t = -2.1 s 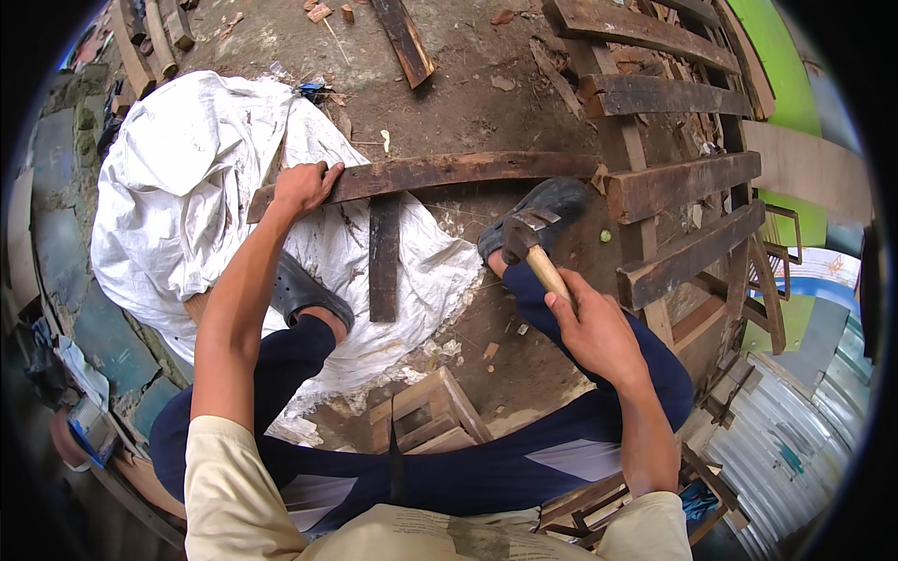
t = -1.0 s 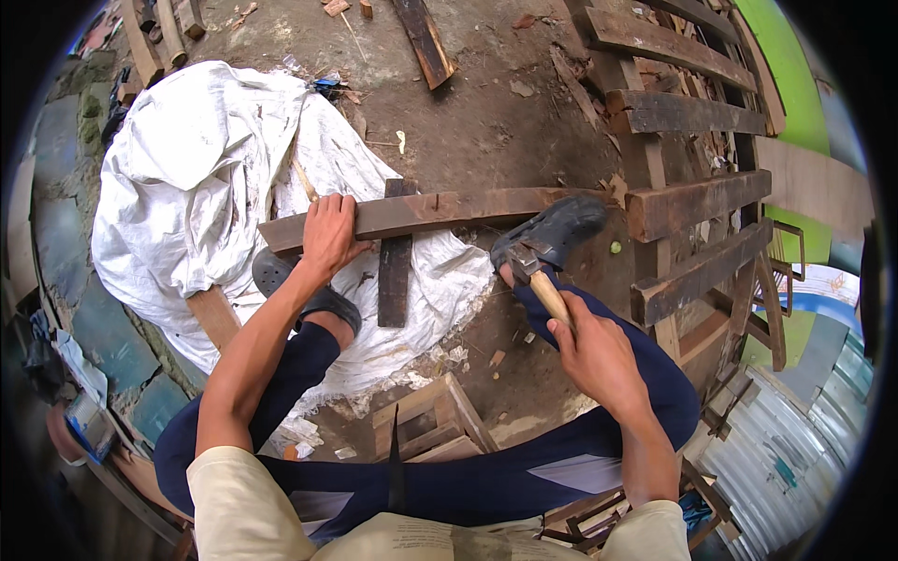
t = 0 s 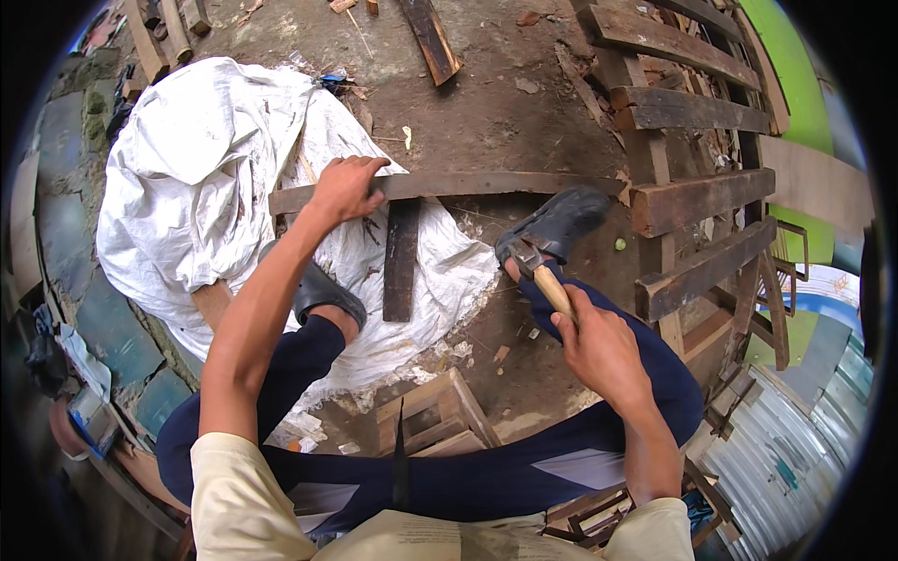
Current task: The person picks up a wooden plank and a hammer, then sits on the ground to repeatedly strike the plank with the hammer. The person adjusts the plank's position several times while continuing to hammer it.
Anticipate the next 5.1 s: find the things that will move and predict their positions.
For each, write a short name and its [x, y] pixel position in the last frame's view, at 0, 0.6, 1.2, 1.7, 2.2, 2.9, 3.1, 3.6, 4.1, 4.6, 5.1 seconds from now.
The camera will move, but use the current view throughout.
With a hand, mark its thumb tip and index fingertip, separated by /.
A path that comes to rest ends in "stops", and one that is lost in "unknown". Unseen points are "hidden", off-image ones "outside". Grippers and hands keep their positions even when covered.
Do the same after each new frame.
long brown wooden plank: [442, 184] [441, 186] [445, 203] [443, 204] [433, 202] [421, 209] [421, 216] [427, 208] [438, 204] [438, 206] [435, 192]
claw hammer with wooden handle: [544, 280] [537, 287] [538, 290] [535, 292] [539, 276] [471, 193] [506, 181] [445, 226] [484, 268] [474, 262] [497, 249]
left hand: [379, 196]/[383, 163] [407, 187]/[395, 174] [417, 220]/[398, 198] [418, 225]/[397, 195] [387, 236]/[348, 194] [383, 239]/[361, 204] [387, 244]/[366, 211] [382, 242]/[363, 212] [374, 243]/[357, 211] [372, 244]/[357, 209] [362, 226]/[351, 198]
right hand: [561, 315]/[570, 293] [558, 324]/[569, 299] [556, 328]/[566, 302] [554, 330]/[566, 304] [555, 314]/[564, 287] [469, 210]/[458, 174] [510, 203]/[508, 167] [459, 267]/[449, 228] [504, 286]/[491, 256] [503, 265]/[476, 245] [523, 255]/[502, 229]

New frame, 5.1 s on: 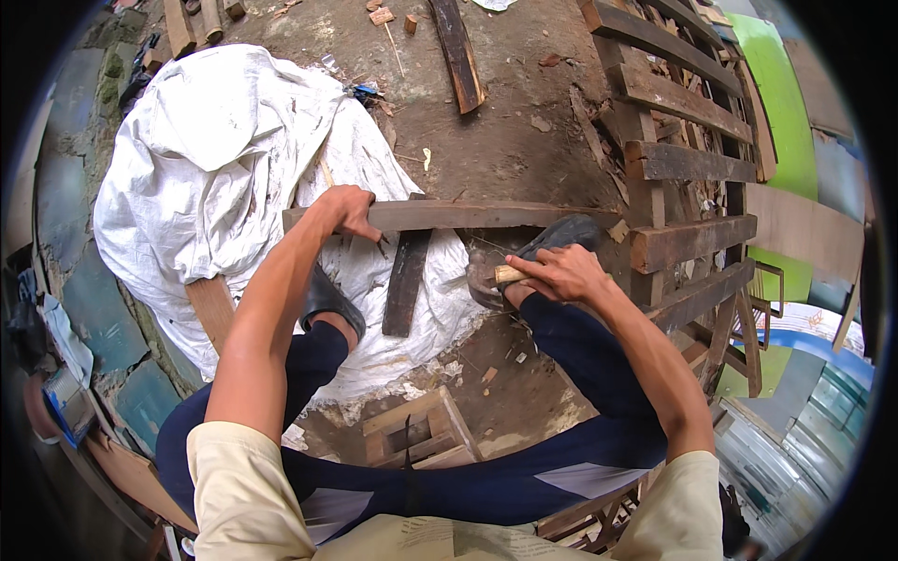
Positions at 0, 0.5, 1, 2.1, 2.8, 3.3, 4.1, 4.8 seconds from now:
long brown wooden plank: [446, 215] [439, 210] [433, 192] [422, 201] [425, 208] [430, 211] [441, 223] [439, 226]
claw hammer with wooden handle: [504, 275] [491, 177] [486, 153] [478, 162] [497, 148] [499, 194] [561, 251] [519, 253]
left hand: [373, 240]/[363, 211] [380, 227]/[369, 198] [393, 201]/[366, 172] [391, 213]/[368, 182] [390, 220]/[370, 188] [389, 222]/[371, 190] [376, 246]/[367, 203] [392, 248]/[369, 208]
right hand: [527, 282]/[510, 256] [501, 195]/[504, 182] [492, 162]/[498, 159] [485, 156]/[494, 165] [498, 166]/[504, 174] [500, 196]/[503, 207] [567, 258]/[554, 262] [513, 258]/[507, 259]

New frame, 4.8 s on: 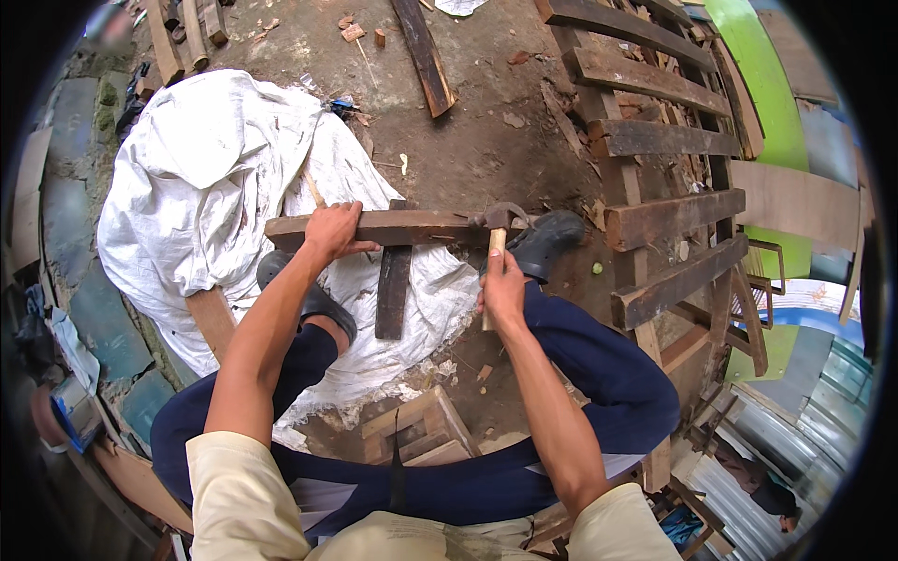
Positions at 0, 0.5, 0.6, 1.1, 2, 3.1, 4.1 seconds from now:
long brown wooden plank: [418, 227] [426, 218] [428, 218] [437, 233] [426, 235] [417, 235] [425, 234]
claw hammer with wooden handle: [497, 245] [491, 259] [489, 259] [503, 255] [492, 219] [493, 199] [500, 203]
left hand: [375, 252]/[351, 216] [375, 241]/[364, 199] [371, 245]/[363, 202] [383, 254]/[361, 224] [389, 252]/[353, 236] stops
right hand: [490, 250]/[486, 253] [493, 261]/[482, 268] [489, 260]/[476, 267] [498, 258]/[487, 264] [482, 221]/[472, 231] [487, 200]/[480, 212] [494, 199]/[484, 212]

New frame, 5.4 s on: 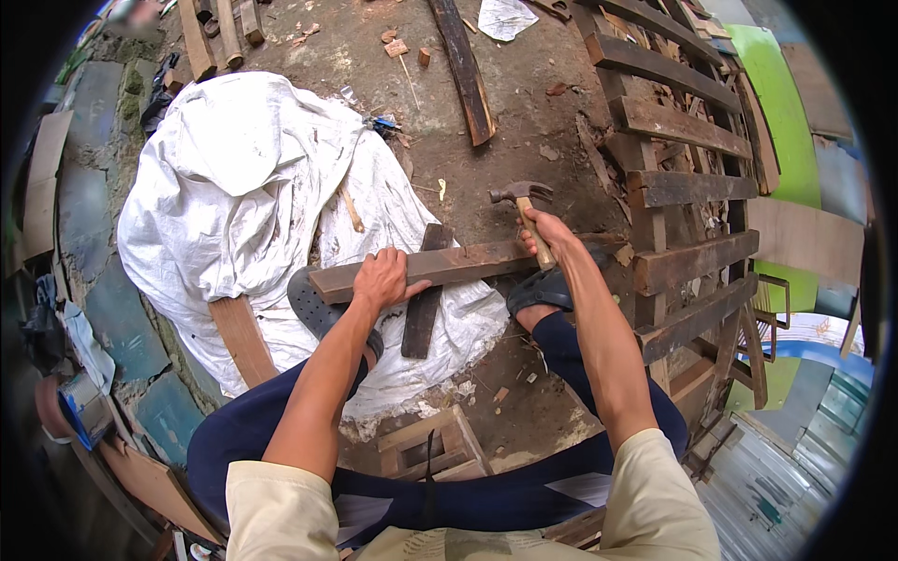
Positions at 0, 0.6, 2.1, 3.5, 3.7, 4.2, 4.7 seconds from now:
long brown wooden plank: [460, 262] [461, 263] [461, 259] [447, 243] [445, 251] [453, 250] [453, 249]
claw hammer with wooden handle: [528, 213] [509, 214] [506, 256] [526, 288] [513, 292] [444, 289] [491, 304]
left hand: [428, 283]/[396, 263] [427, 292]/[400, 264] [417, 287]/[402, 254] [343, 279]/[321, 243] [351, 281]/[339, 243] stops
right hand: [519, 215]/[513, 231] [507, 220]/[505, 232] [511, 281]/[518, 270] [524, 318]/[538, 290] [512, 322]/[525, 290] [453, 327]/[442, 299] [503, 330]/[488, 304]

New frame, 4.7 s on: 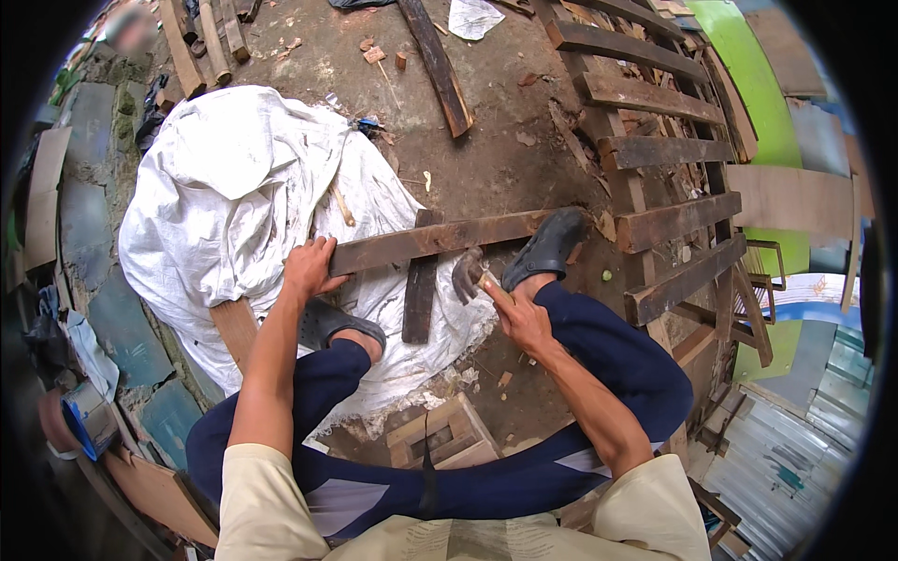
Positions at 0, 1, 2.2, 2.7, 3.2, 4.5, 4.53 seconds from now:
claw hammer with wooden handle: [484, 283] [426, 305] [475, 283] [480, 284] [531, 274] [512, 272] [512, 271]
left hand: [344, 278]/[331, 244] [343, 276]/[331, 242] [344, 277]/[331, 243] [345, 275]/[332, 242] [353, 260]/[328, 237] [364, 239]/[324, 241] [365, 250]/[325, 247]
right hand: [499, 309]/[481, 283] [463, 307]/[436, 292] [479, 282]/[468, 277] [489, 286]/[478, 283] [538, 273]/[524, 274] [514, 275]/[513, 264] [513, 276]/[513, 264]

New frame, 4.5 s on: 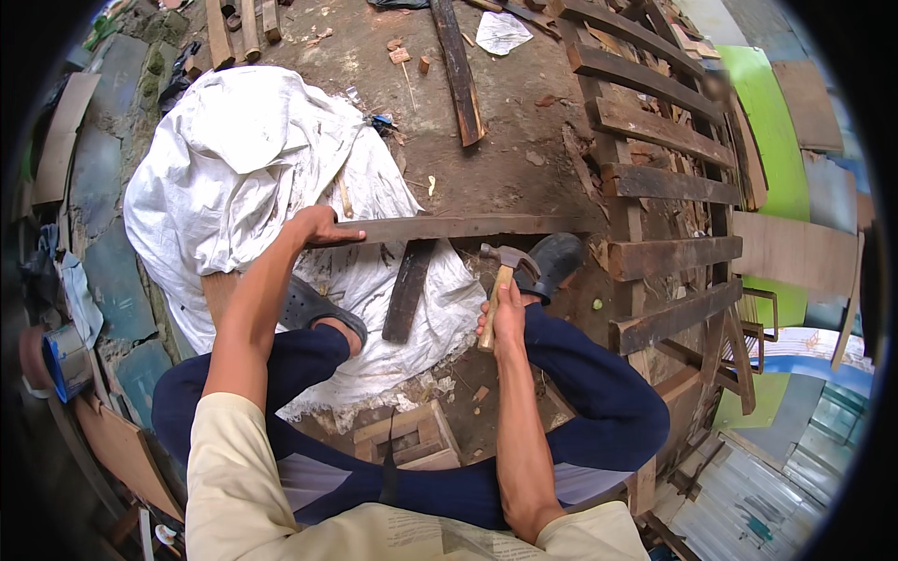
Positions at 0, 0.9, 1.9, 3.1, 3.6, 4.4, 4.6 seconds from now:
long brown wooden plank: [449, 226] [437, 245] [466, 248] stops
claw hammer with wooden handle: [502, 280] [514, 274] [523, 272] [531, 277] [490, 290] [539, 276] [507, 279]
left hand: [361, 238]/[324, 229] [346, 276]/[339, 238] [392, 280]/[380, 247] [388, 278]/[376, 243] stops
right hand: [503, 285]/[505, 274] [511, 281]/[521, 271] [521, 279]/[528, 270] [521, 280]/[533, 270] [485, 299]/[494, 285] [534, 283]/[545, 271] [509, 285]/[519, 272]

